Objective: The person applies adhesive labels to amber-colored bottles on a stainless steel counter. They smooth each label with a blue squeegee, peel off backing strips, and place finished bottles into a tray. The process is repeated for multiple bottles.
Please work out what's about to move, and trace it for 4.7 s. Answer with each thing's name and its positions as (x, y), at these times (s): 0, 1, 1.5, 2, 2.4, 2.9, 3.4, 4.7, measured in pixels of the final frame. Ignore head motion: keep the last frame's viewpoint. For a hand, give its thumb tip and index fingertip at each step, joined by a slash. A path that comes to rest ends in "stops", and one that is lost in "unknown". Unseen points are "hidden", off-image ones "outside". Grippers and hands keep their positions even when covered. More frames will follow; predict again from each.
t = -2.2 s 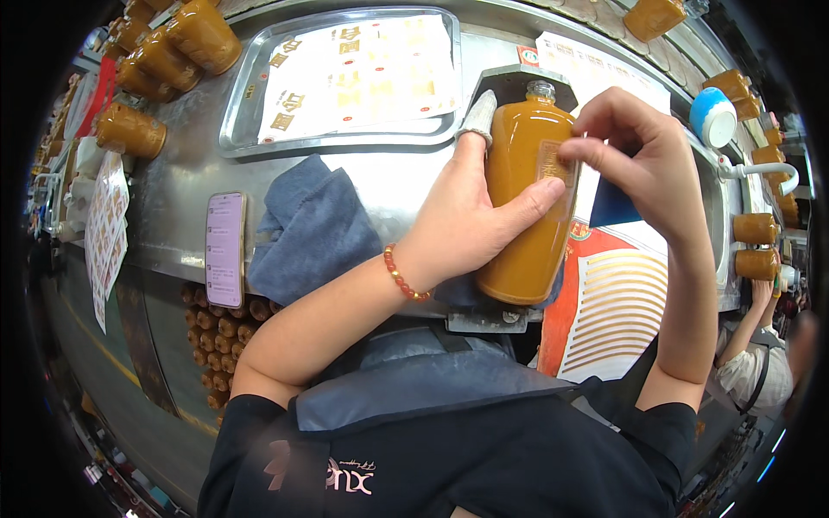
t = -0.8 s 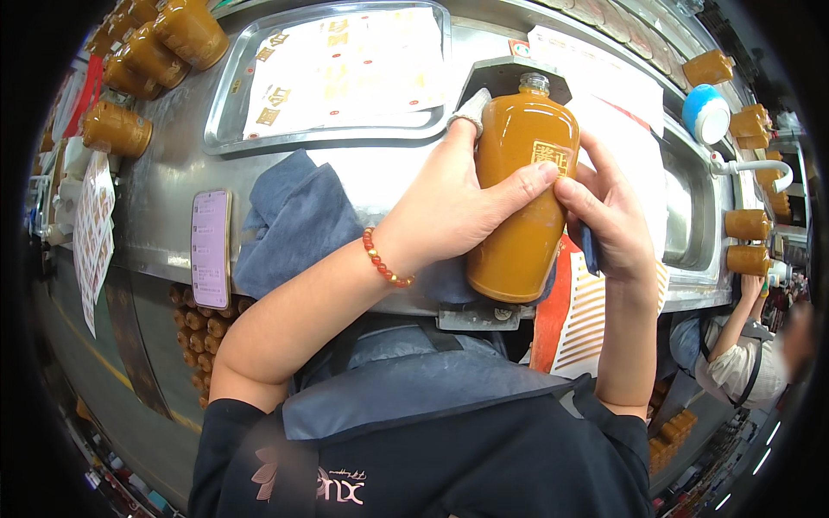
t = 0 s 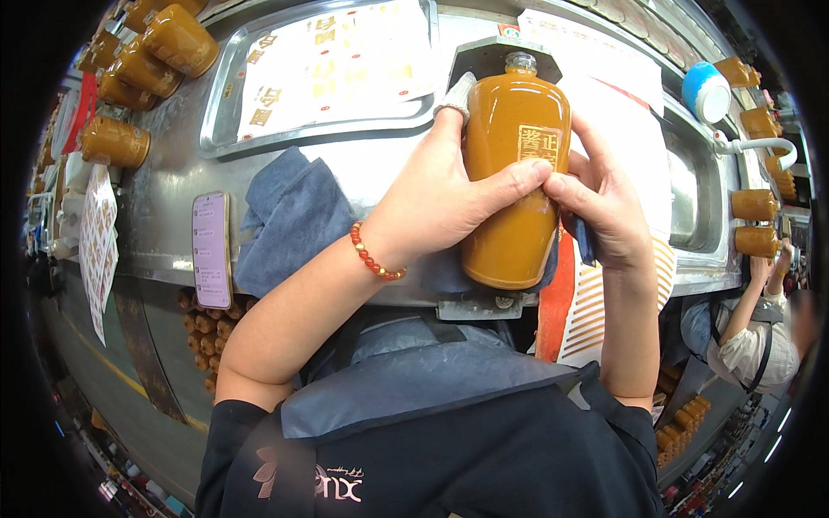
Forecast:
blue squeegee card: (583, 238) (561, 261) (559, 259) (595, 236) (582, 241) (585, 243) (584, 242) (524, 196)
left hand: (544, 166)/(501, 106) (555, 165)/(501, 115) (555, 165)/(493, 122) (520, 145)/(492, 136) (523, 160)/(492, 149) (536, 164)/(492, 132) (538, 158)/(496, 129) (463, 116)/(452, 103)
right hand: (544, 184)/(548, 111) (547, 262)/(568, 215) (543, 257)/(564, 215) (592, 164)/(565, 160) (541, 175)/(544, 125) (540, 185)/(548, 125) (533, 202)/(544, 125) (553, 226)/(525, 214)

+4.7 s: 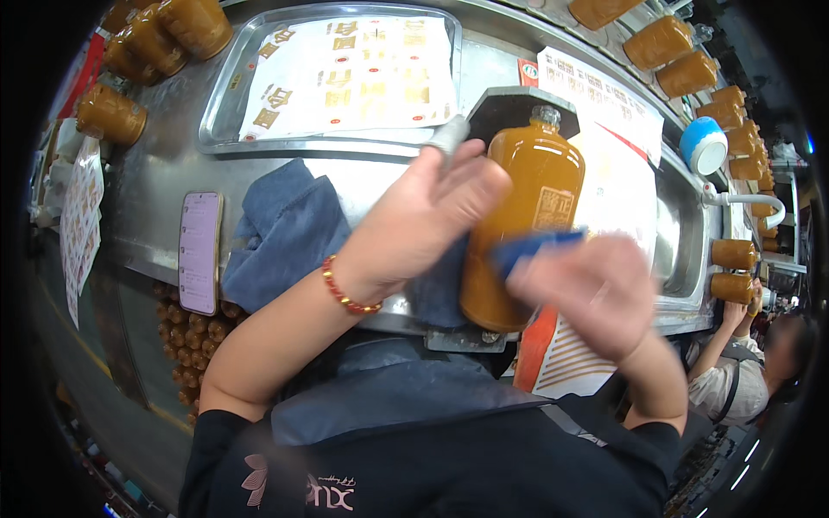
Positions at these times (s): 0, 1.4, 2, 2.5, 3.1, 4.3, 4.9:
amber glass bottle: (525, 220) (527, 226) (541, 226) (536, 227) (540, 239) (525, 223) (525, 221)
blue squeegee card: (534, 251) (564, 67) (509, 80) (532, 78) (613, 334) (641, 343) (599, 278)
tall gold label with red logo: (417, 88) (417, 88) (438, 92) (452, 67) (605, 245) (626, 294) (562, 234)
left hand: (495, 170)/(469, 139) (514, 328)/(511, 231) (521, 328)/(511, 229) (513, 331)/(515, 231) (587, 216)/(549, 107) (538, 256)/(484, 131) (537, 253)/(494, 146)
right hand: (555, 280)/(534, 270) (516, 10)/(531, 59) (452, 85)/(495, 63) (474, 59)/(486, 63) (614, 271)/(621, 245) (622, 309)/(635, 299) (575, 219)/(578, 211)

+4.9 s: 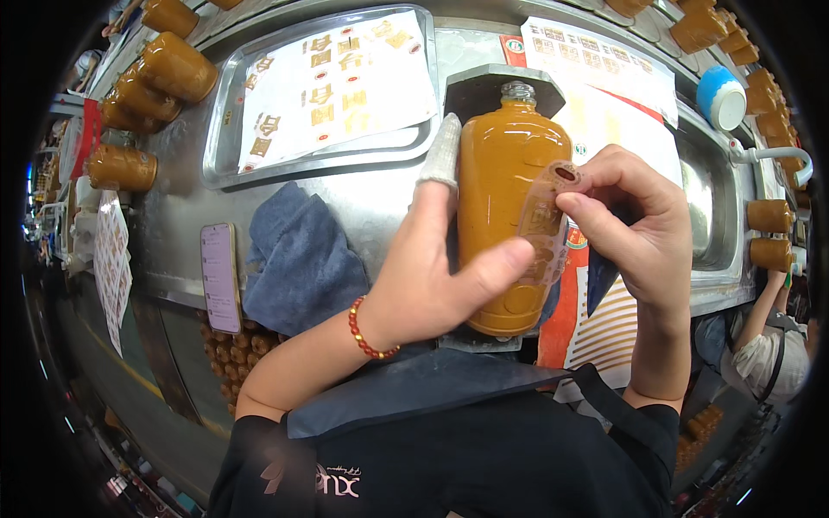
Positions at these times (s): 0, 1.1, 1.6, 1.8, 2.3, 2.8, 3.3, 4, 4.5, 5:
blue squeegee card: (602, 269) (593, 259) (596, 259) (593, 256) (588, 254) (586, 250) (593, 243) (594, 230) (625, 170) (576, 125)
tall gold label with red logo: (547, 225) (535, 206) (535, 206) (534, 204) (532, 207) stops
left hand: (520, 250)/(470, 137) (543, 241)/(488, 181) (543, 253)/(485, 192) (547, 263)/(481, 199) (542, 246)/(484, 192) unknown
right hand: (568, 204)/(570, 194) (553, 179)/(561, 174) (552, 180)/(562, 175) (551, 178)/(564, 173) (546, 177)/(560, 174) (547, 170)/(563, 163) (556, 157)/(569, 142) (544, 152)/(554, 123) (628, 88)/(582, 103) (562, 140)/(558, 102)

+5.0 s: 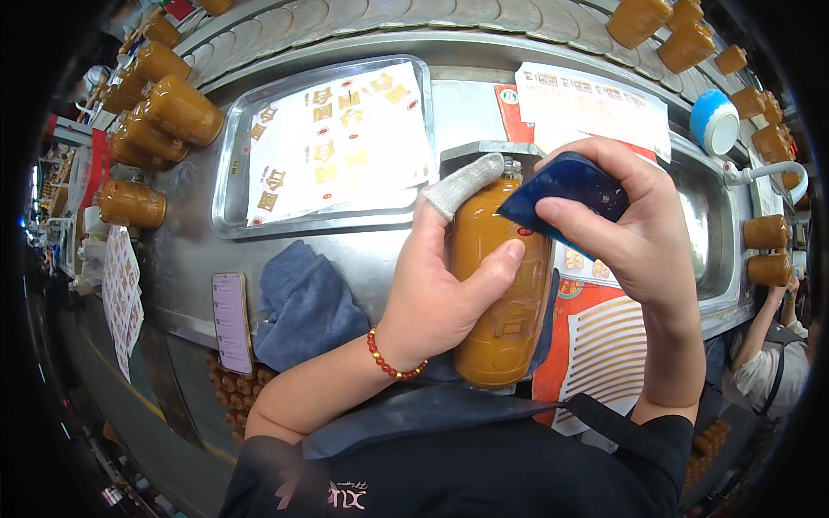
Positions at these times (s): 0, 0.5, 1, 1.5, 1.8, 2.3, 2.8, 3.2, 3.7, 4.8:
blue squeegee card: (562, 197) (573, 181) (609, 185) (582, 283) (588, 279) (555, 353) (556, 354) (558, 344) (566, 318) (529, 370)
left hand: (516, 249)/(493, 172) (516, 249)/(490, 172) (494, 248)/(463, 173) (461, 303)/(441, 218) (472, 300)/(458, 220) (510, 307)/(472, 279) (513, 309)/(475, 277) (510, 300)/(475, 273) (509, 264)/(476, 199) (506, 389)/(479, 246)
right hand: (547, 214)/(545, 173) (556, 193)/(557, 162) (585, 208)/(589, 177) (567, 284)/(575, 270) (582, 276)/(590, 254) (540, 283)/(549, 281) (529, 294)/(549, 279) (532, 282)/(552, 269) (537, 255)/(543, 206) (545, 365)/(531, 350)

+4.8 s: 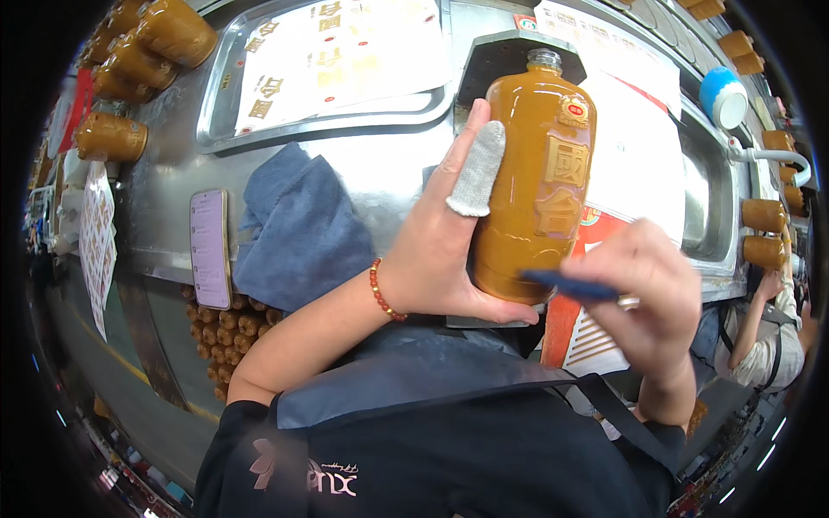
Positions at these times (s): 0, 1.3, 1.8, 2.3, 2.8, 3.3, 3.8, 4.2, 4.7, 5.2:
blue squeegee card: (570, 285) (653, 139) (614, 143) (606, 143) (630, 189) (640, 187) (566, 248) (590, 233) (578, 207) (624, 144)
left hand: (530, 318)/(521, 132) (529, 316)/(508, 129) (526, 319)/(497, 132) (517, 320)/(487, 135) (512, 322)/(473, 127) (515, 323)/(480, 124) (525, 318)/(498, 126) stops
right hand: (583, 283)/(578, 256) (618, 171)/(608, 135) (609, 143)/(598, 114) (586, 218)/(575, 168) (608, 208)/(615, 175) (614, 203)/(619, 178) (601, 255)/(587, 216) (605, 264)/(592, 213) (609, 225)/(591, 179) (625, 153)/(618, 118)

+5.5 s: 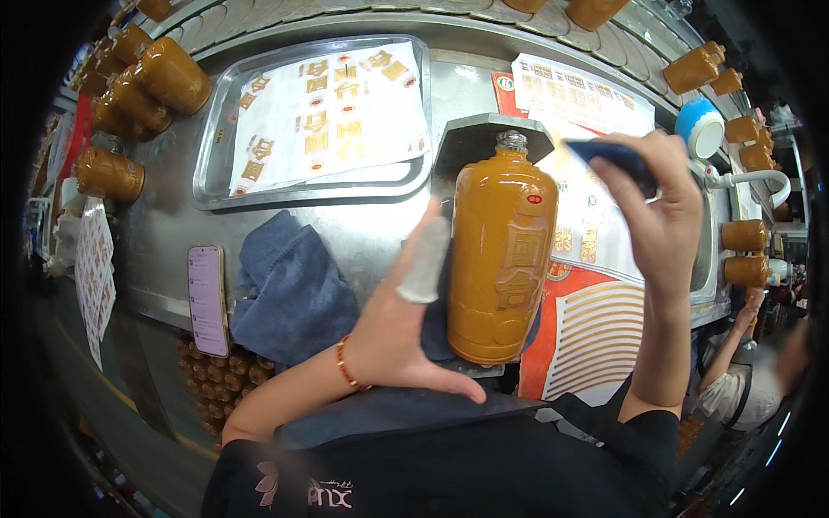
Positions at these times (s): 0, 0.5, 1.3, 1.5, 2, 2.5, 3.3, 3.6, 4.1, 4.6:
blue squeegee card: (614, 162) (623, 200) (630, 206) (605, 187) (645, 203) (659, 199) (595, 449) (561, 384) (559, 367) (554, 360)
blue-grey wiping cloth: (291, 290) (299, 288) (531, 231) (505, 274) (358, 293) (327, 307) stops
gold strip label with green emblem: (592, 207) (592, 207) (592, 207) (590, 200) (607, 193) (627, 182) (539, 406) (506, 333) (504, 323) (503, 321)
left hand: (477, 380)/(447, 220) (319, 310)/(312, 275) (526, 307)/(505, 282) (492, 353)/(499, 312) (403, 371)/(387, 311) (492, 337)/(502, 260) (492, 408)/(530, 336) (456, 324)/(458, 262) (455, 309)/(444, 247) (453, 306)/(444, 265)
right hand: (588, 191)/(587, 165) (599, 217)/(602, 199) (639, 169)/(624, 182) (587, 149)/(600, 166) (625, 173)/(639, 170) (649, 167)/(650, 174) (597, 413)/(616, 401) (564, 335)/(573, 332) (555, 316)/(563, 316) (548, 311)/(556, 311)

